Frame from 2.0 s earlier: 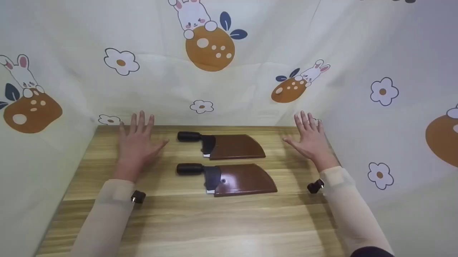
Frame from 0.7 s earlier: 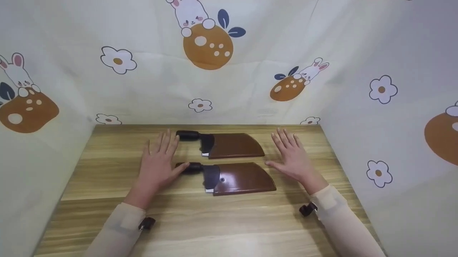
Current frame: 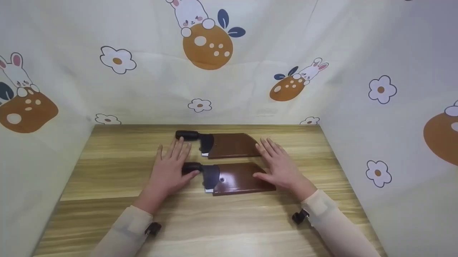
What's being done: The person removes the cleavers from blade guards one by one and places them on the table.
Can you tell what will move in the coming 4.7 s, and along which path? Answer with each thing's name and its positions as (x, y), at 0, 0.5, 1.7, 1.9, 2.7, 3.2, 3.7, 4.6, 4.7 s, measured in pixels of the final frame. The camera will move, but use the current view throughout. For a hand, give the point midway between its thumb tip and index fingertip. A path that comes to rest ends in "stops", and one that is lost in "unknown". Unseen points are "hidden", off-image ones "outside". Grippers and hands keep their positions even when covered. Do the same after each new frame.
black-handled cleaver: (212, 176) (212, 176) (212, 176) (211, 176) (210, 170) (212, 168) (212, 167) (208, 167) (208, 167)
brown leather blade guard: (243, 178) (243, 178) (240, 179) (240, 179) (240, 172) (242, 170) (244, 169) (249, 168) (249, 168)
left hand: (191, 160) (196, 163) (198, 171) (197, 171) (195, 165) (196, 162) (196, 161) (189, 159) (188, 160)
right hand: (253, 161) (242, 171) (231, 181) (231, 181) (231, 175) (233, 172) (235, 171) (241, 170) (241, 171)

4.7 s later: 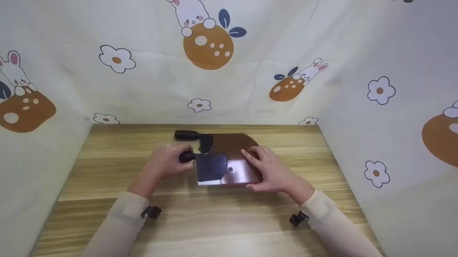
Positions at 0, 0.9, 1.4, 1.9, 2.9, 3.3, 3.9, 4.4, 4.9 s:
black-handled cleaver: (208, 167) (207, 167) (206, 168) (206, 167) (203, 169) (200, 170) (196, 173) (194, 173) (191, 174)
brown leather blade guard: (249, 168) (251, 169) (253, 169) (254, 170) (255, 171) (257, 172) (261, 172) (265, 172) (268, 174)
left hand: (188, 160) (187, 160) (187, 161) (190, 158) (186, 161) (182, 163) (178, 164) (176, 164) (172, 165)
right hand: (241, 171) (242, 171) (244, 171) (245, 171) (246, 174) (248, 174) (253, 176) (256, 176) (261, 177)

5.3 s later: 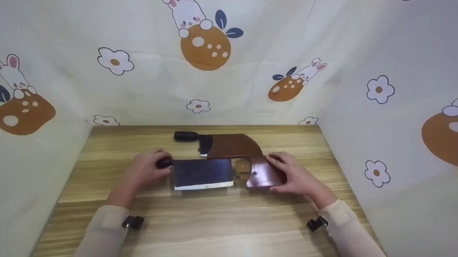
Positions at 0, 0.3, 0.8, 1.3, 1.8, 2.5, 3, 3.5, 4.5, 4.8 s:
left hand: (169, 165) (169, 165) (172, 168) (173, 167) (174, 168) (174, 166) (176, 154) (186, 140) (196, 139) (195, 138)
right hand: (265, 175) (266, 174) (263, 177) (261, 177) (260, 178) (261, 173) (258, 160) (242, 147) (226, 148) (225, 148)

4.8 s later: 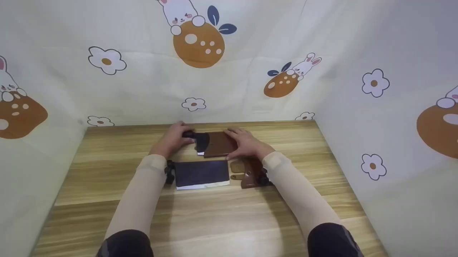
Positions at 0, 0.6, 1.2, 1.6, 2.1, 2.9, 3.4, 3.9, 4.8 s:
right hand: (222, 146) (223, 145) (224, 142) (226, 143) (225, 142) (227, 142) (226, 142) (226, 142) (230, 141)

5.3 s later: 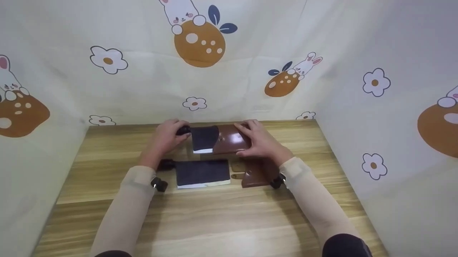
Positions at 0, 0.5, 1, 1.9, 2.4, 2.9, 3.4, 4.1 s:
black-handled cleaver: (202, 138) (200, 139) (199, 139) (197, 139) (195, 138) (194, 138) (191, 138) (189, 137)
brown leather blade guard: (240, 138) (241, 139) (241, 139) (243, 138) (246, 137) (247, 136) (249, 136) (255, 135)
left hand: (187, 132) (185, 133) (184, 132) (180, 132) (178, 132) (177, 132) (175, 132) (171, 132)
right hand: (233, 141) (233, 141) (234, 141) (235, 141) (238, 139) (240, 139) (242, 139) (248, 137)

